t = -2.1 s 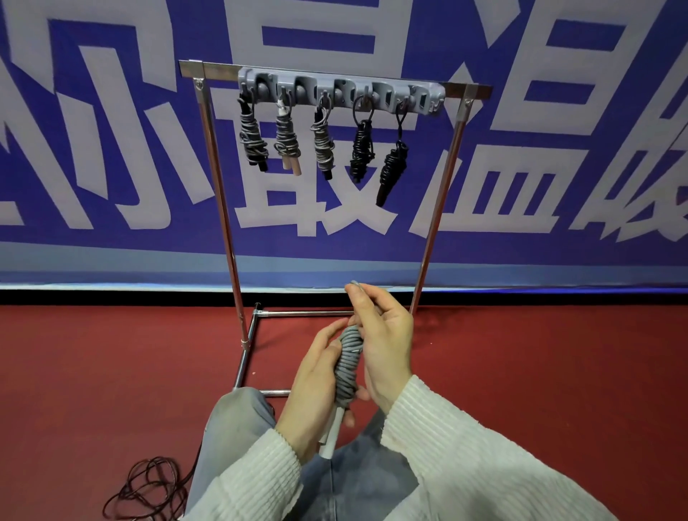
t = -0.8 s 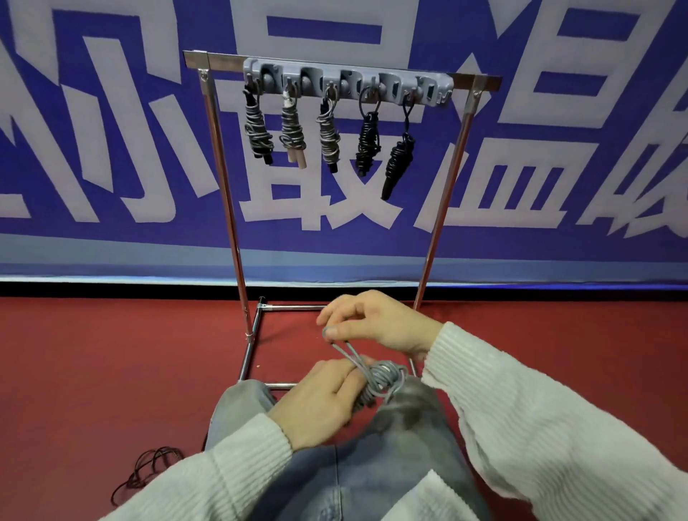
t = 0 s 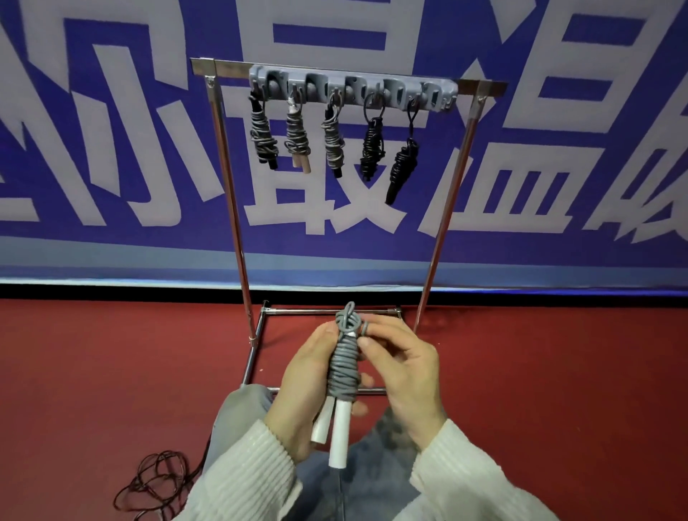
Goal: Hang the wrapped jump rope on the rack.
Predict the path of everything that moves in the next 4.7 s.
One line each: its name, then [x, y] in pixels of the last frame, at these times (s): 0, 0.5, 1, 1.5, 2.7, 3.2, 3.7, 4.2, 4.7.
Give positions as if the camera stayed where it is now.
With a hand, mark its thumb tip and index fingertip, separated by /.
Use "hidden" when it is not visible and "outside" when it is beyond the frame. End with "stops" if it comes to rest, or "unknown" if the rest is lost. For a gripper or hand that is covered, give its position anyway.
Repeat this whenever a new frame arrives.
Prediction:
wrapped gray jump rope with white handles: [344, 376] [345, 381] [346, 384] [338, 394] [334, 369] [339, 414] [339, 374] [353, 386] [353, 287]
left hand: [343, 325]/[365, 324] [328, 332]/[335, 300] [334, 330]/[345, 327] [338, 345]/[348, 338] [344, 364]/[349, 344] [341, 358]/[352, 357] [347, 371]/[348, 366] [353, 345]/[359, 322] [336, 255]/[345, 240]
right hand: [364, 338]/[359, 326] [349, 335]/[344, 325] [357, 337]/[349, 331] [348, 351]/[365, 347] [353, 350]/[357, 359] [342, 346]/[339, 350] [342, 354]/[346, 360] [342, 319]/[356, 328] [363, 244]/[361, 251]

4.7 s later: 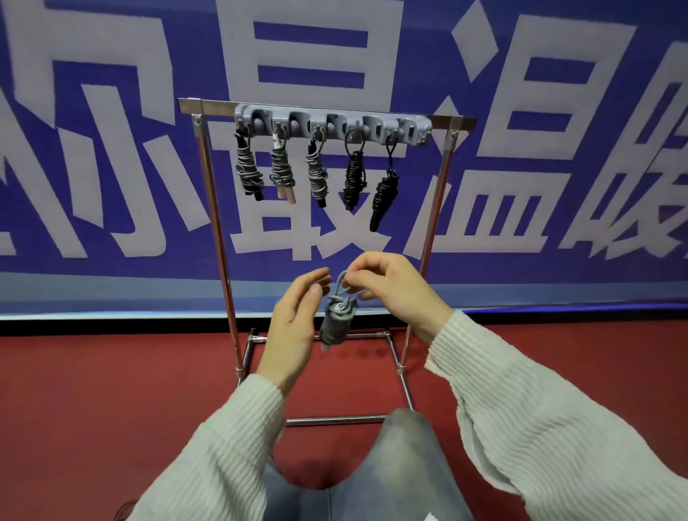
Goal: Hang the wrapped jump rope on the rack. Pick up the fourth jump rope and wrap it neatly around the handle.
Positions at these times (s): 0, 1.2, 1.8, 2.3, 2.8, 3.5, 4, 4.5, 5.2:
wrapped gray jump rope with white handles: [338, 319] [412, 153] [444, 131] [434, 128] [430, 127] [352, 170] stops
left hand: [320, 286]/[329, 271] [398, 159]/[401, 167] [425, 133]/[428, 139] [412, 150]/[415, 146] [407, 175]/[412, 176] [297, 244]/[305, 250] [183, 324]/[190, 325] [132, 471]/[140, 469] outside
right hand: [347, 275]/[345, 282] [407, 161]/[400, 170] [438, 134]/[431, 136] [432, 150]/[429, 147] [429, 173]/[422, 174] [312, 248]/[306, 251] [220, 325]/[218, 329] [188, 422]/[187, 425] [200, 467]/[200, 471]

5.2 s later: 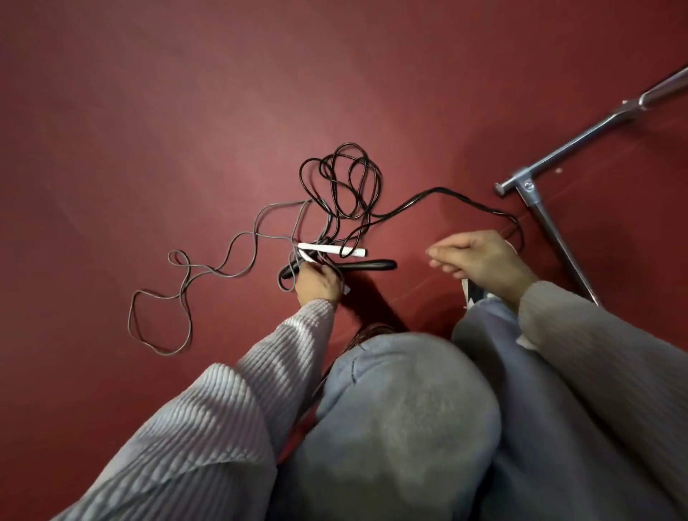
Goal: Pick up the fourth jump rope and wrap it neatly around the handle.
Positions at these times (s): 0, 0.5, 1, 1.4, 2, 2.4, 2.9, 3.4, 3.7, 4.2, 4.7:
gray jump rope with slim white handles: [314, 254] [311, 251] [317, 189] [426, 164] hidden hidden hidden hidden hidden hidden hidden
left hand: [325, 268]/[326, 278] [320, 239]/[322, 258] [328, 204]/[340, 234] unknown
right hand: [431, 249]/[426, 251] [454, 268]/[449, 270] [451, 234]/[441, 236] unknown

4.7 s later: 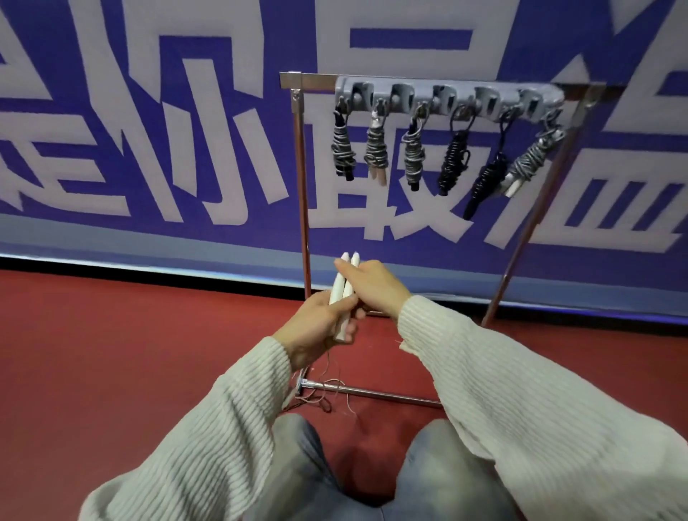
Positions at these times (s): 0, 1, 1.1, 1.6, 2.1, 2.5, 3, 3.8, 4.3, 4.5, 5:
gray jump rope with slim white handles: [343, 290] [443, 363] [458, 367] [415, 356] [411, 314] [434, 356] [394, 276] [424, 373] [376, 266] [374, 277] [404, 298]
left hand: [360, 294]/[366, 304] [428, 373]/[440, 352] [457, 385]/[469, 366] [414, 361]/[417, 349] [416, 343]/[422, 345] [421, 373]/[418, 370] [393, 284]/[383, 293] [370, 309]/[373, 295] [377, 283]/[381, 277] [376, 277]/[381, 282] [404, 324]/[399, 343]
right hand: [335, 259]/[341, 295] [405, 303]/[424, 319] [415, 304]/[435, 323] [406, 342]/[431, 355] [430, 333]/[426, 353] [459, 248]/[458, 269] [449, 315]/[435, 254] [388, 303]/[395, 317] [420, 322]/[421, 339] [390, 363]/[394, 362] [410, 330]/[415, 352]

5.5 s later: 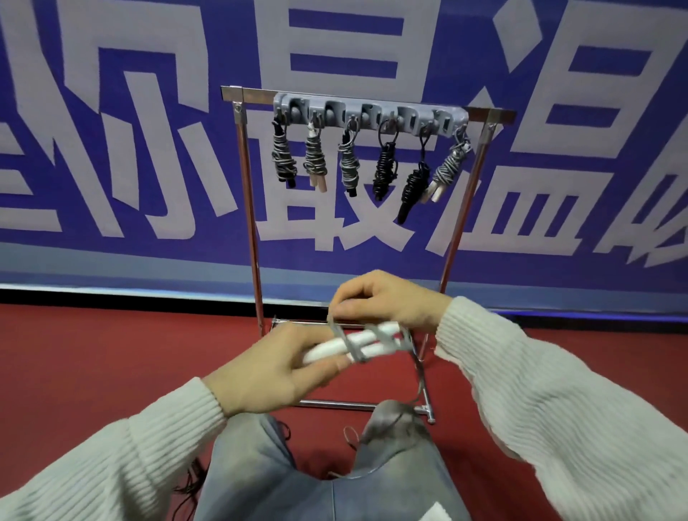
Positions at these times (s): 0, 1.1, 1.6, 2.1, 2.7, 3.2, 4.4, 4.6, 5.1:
gray jump rope with slim white handles: [358, 343] [336, 336] [281, 258] [330, 264] [367, 354] [322, 307] [296, 221] [313, 223] [303, 206]
left hand: [348, 359]/[335, 368] [333, 341]/[333, 333] [279, 262]/[281, 282] [331, 274]/[340, 289] [354, 359]/[342, 370] [319, 319]/[307, 336] [288, 214]/[305, 231] [307, 214]/[324, 235] [297, 196]/[312, 217]
right hand: [329, 315]/[332, 322] [344, 325]/[343, 326] [341, 361]/[338, 372] [323, 327]/[316, 313] [334, 314]/[347, 328] [340, 354]/[351, 358] [367, 296]/[357, 294] [349, 286]/[346, 263] [332, 275]/[327, 272]

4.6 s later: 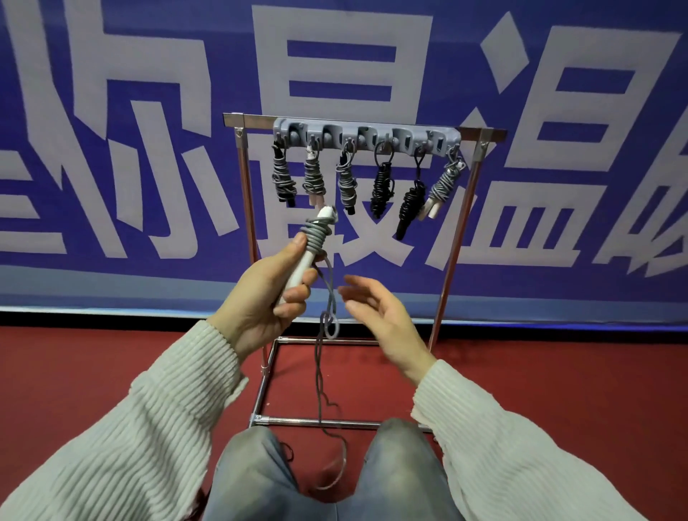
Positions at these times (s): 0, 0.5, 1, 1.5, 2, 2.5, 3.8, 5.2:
gray jump rope with slim white handles: [312, 245] [301, 228] [304, 229] [225, 209] [331, 235] [320, 285] [377, 380] [330, 352]
left hand: [306, 236]/[323, 255] [296, 220]/[311, 239] [298, 224]/[310, 239] [216, 203]/[237, 218] [327, 231]/[332, 254] [317, 292]/[305, 289] [359, 387]/[349, 391] [327, 346]/[321, 355]
right hand: [348, 305]/[345, 282] [331, 294]/[326, 291] [372, 256]/[365, 258] [377, 318]/[413, 335] [386, 312]/[381, 282] [335, 315]/[342, 330] [352, 344]/[356, 348] [335, 343]/[346, 357]

